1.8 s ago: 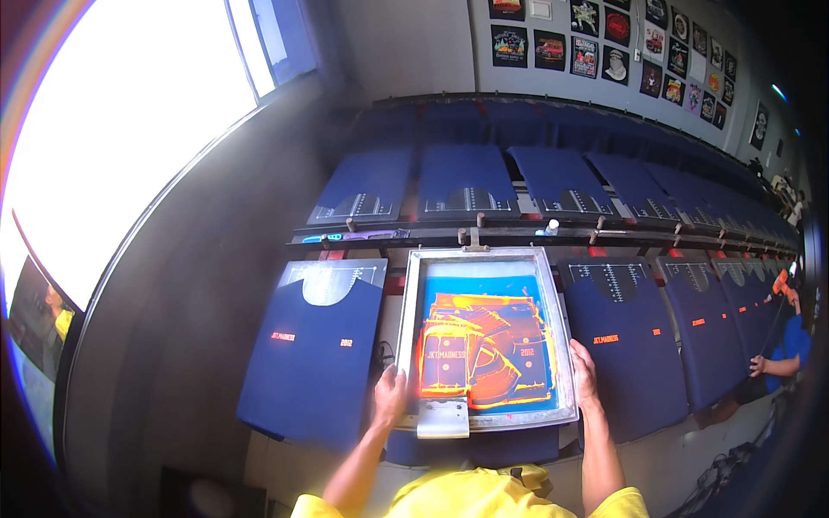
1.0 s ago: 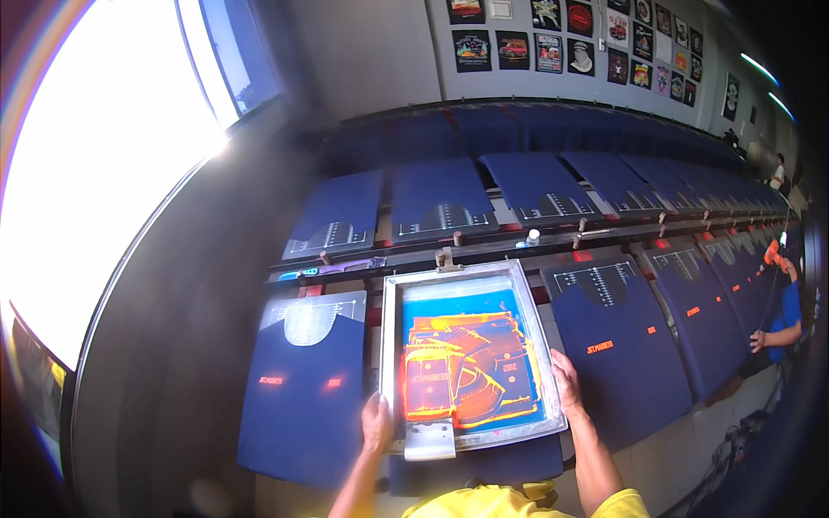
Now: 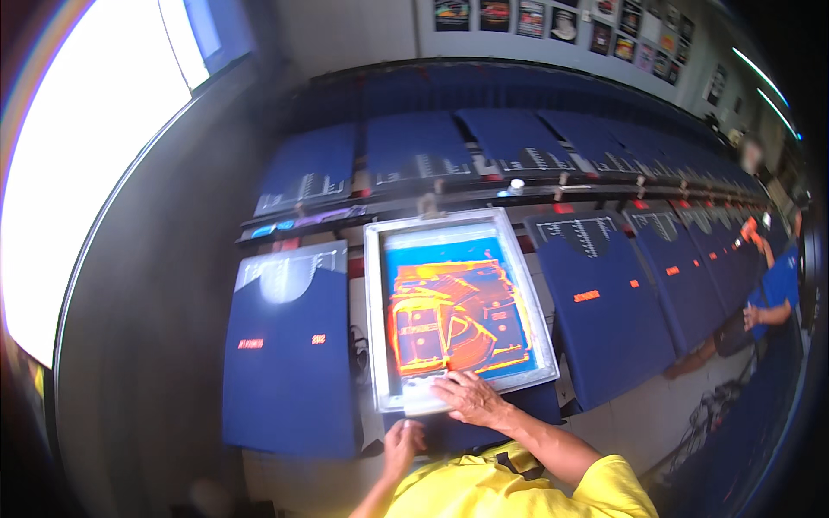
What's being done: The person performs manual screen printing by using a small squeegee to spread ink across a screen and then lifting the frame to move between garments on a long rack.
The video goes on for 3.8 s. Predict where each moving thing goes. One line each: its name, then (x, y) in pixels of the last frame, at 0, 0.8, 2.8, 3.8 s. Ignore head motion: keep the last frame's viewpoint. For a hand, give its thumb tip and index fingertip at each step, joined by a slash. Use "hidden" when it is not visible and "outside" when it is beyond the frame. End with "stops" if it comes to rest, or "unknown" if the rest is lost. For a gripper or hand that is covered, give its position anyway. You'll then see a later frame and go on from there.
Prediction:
small metal-handled squeegee: (426, 394) (419, 289) (417, 312) (414, 299)
left hand: (409, 422)/(420, 425) (433, 409)/(441, 422) (395, 325)/(401, 312) (390, 306)/(395, 296)
right hand: (449, 413)/(434, 388) (430, 298)/(425, 283) (432, 321)/(428, 311) (430, 304)/(425, 296)

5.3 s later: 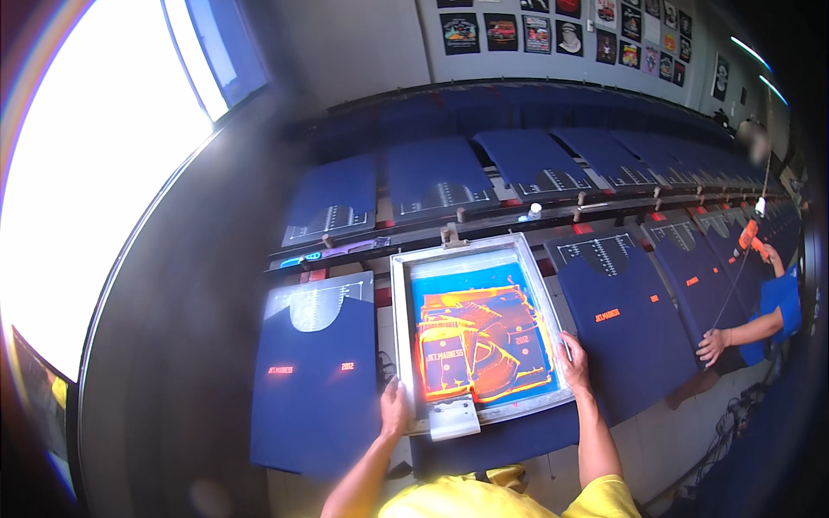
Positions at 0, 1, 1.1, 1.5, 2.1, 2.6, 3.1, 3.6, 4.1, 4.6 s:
small metal-handled squeegee: (453, 417) (455, 426) (451, 426) (450, 422) (452, 428) (447, 426) (458, 426) (455, 346) (452, 359) (465, 426)
left hand: (402, 382)/(398, 375) (398, 395)/(387, 386) (395, 394)/(384, 386) (397, 389)/(383, 383) (400, 395)/(386, 388) (387, 395)/(379, 387) (453, 455)/(463, 460) (466, 438)/(476, 451) (467, 439)/(477, 453) (472, 449)/(481, 452)
right hand: (561, 345)/(561, 336) (572, 341)/(560, 331) (569, 341)/(557, 331) (567, 338)/(556, 328) (566, 345)/(554, 333) (542, 351)/(547, 335) (486, 440)/(471, 420) (468, 357)/(462, 341) (466, 367)/(461, 351) (485, 444)/(477, 418)

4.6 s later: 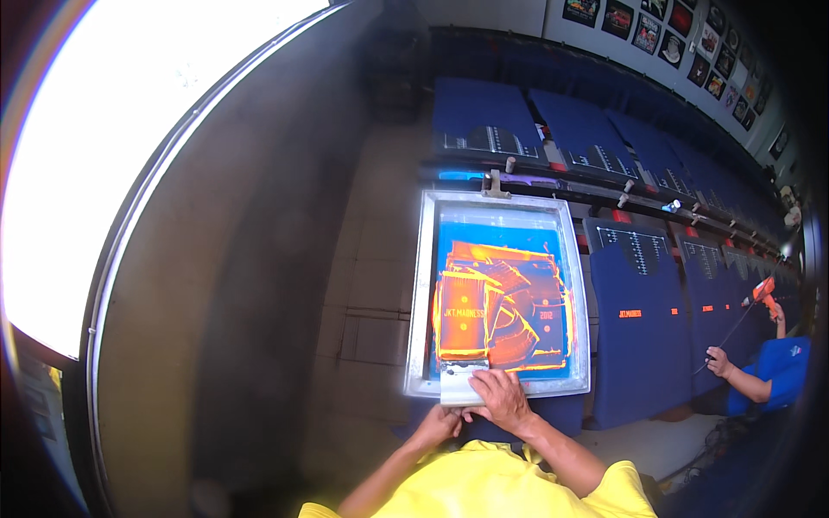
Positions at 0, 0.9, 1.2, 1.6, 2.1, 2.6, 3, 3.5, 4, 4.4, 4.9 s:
small metal-handled squeegee: (464, 383) (454, 387) (455, 382) (462, 381) (462, 381) (464, 340) (465, 320) (462, 364) (462, 385) (451, 386) (442, 382)
left hand: (460, 407)/(468, 413) (400, 347)/(401, 341) (404, 345)/(401, 334) (434, 392)/(445, 381) (438, 388)/(449, 370) (437, 340)/(449, 324) (442, 326)/(452, 311) (441, 372)/(450, 355) (426, 388)/(426, 366) (396, 337)/(399, 331) (393, 325)/(397, 325)
right hand: (473, 407)/(474, 379) (591, 336)/(585, 318) (559, 340)/(573, 318) (484, 402)/(477, 377) (484, 384)/(476, 368) (483, 345)/(479, 333) (484, 326)/(482, 317) (484, 369)/(479, 352) (491, 390)/(507, 361) (578, 337)/(580, 328) (587, 341)/(577, 329)

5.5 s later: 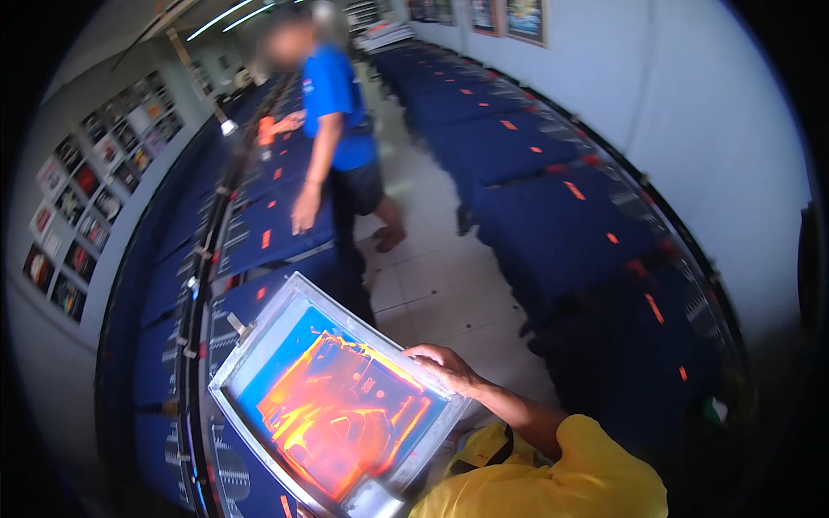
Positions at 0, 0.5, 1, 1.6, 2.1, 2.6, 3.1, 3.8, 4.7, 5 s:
aluminum screen printing frame with blue mesh: (337, 395) (526, 304) (647, 318) (668, 323) (668, 320) (663, 321) (664, 320) (662, 319) (660, 323) (664, 315)
small metal-handled squeegee: (372, 500) (459, 413) (558, 360) (594, 329) (595, 329) (590, 332) (599, 330) (638, 318) (612, 327) (604, 330)
left hand: (310, 507)/(311, 499) (397, 362)/(409, 360) (549, 294)/(548, 293) (602, 274)/(598, 278) (601, 274)/(599, 279) (601, 282)/(596, 284) (589, 277)/(591, 277) (587, 346)/(579, 357) (581, 347)/(576, 355) (580, 327)/(580, 330)
right hand: (417, 356)/(408, 350) (608, 346)/(598, 335) (672, 415)/(666, 404) (675, 413)/(674, 408) (675, 409)/(674, 404) (665, 409)/(667, 405) (623, 371)/(642, 362) (636, 328)/(644, 317) (611, 344)/(624, 328) (604, 350)/(618, 329)

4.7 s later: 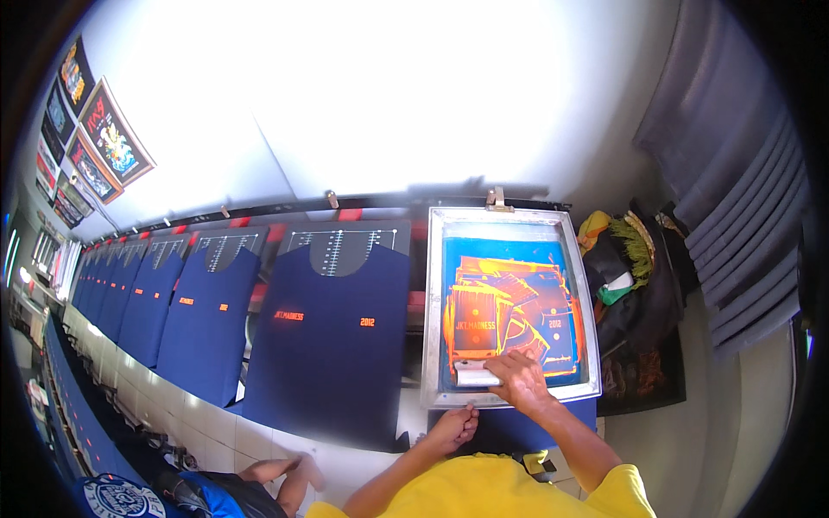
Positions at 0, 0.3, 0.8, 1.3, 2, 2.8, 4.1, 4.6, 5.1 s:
aluminum screen printing frame with blue mesh: (509, 306) (510, 306) (510, 306) (510, 306) (510, 306) (510, 306) (508, 304) (460, 309) (359, 313)
small metal-handled squeegee: (478, 373) (475, 385) (475, 345) (473, 392) (474, 386) (479, 373) (471, 399) (426, 414) (330, 407)
left hand: (471, 405)/(477, 417) (456, 414)/(457, 409) (460, 355)/(466, 341) (454, 401)/(467, 380) (458, 397)/(466, 379) (465, 385)/(474, 368) (422, 351)/(420, 336) (376, 359)/(373, 342) (291, 355)/(295, 341)
right hand: (494, 386)/(490, 368) (495, 399)/(487, 378) (493, 352)/(488, 340) (496, 390)/(487, 377) (496, 386)/(490, 378) (501, 383)/(493, 363) (600, 335)/(594, 323) (586, 354)/(578, 333) (480, 363)/(481, 341)

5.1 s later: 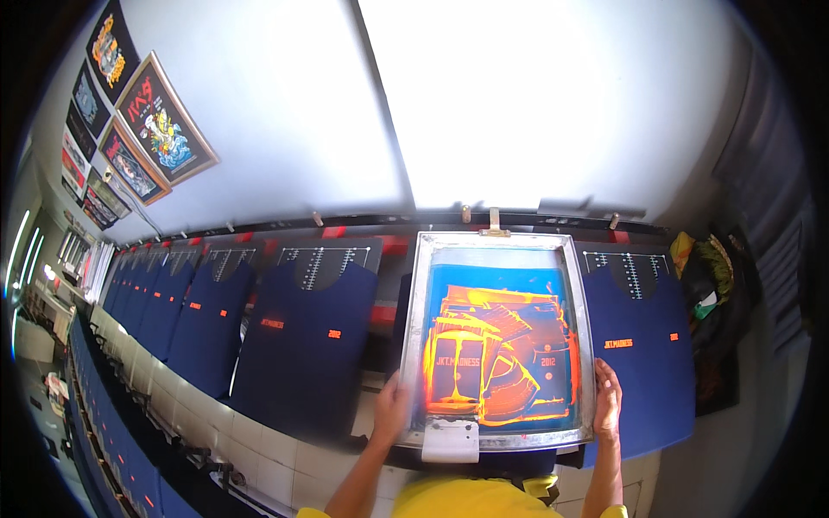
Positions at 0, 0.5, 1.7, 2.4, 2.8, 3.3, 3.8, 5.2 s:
small metal-handled squeegee: (451, 439) (447, 419) (447, 410) (450, 411) (459, 376) (467, 299) (462, 388) (462, 353)
left hand: (403, 385)/(405, 370) (407, 372)/(405, 357) (402, 360)/(403, 350) (409, 434)/(413, 432) (457, 414)/(467, 424) (461, 418)/(466, 431) (459, 414)/(465, 426) (445, 358)/(453, 348)
right hand: (609, 381)/(599, 361) (592, 374)/(589, 353) (576, 360)/(582, 343) (466, 436)/(456, 413) (472, 388)/(470, 372) (478, 313)/(478, 301) (479, 401)/(473, 383) (481, 360)/(474, 350)

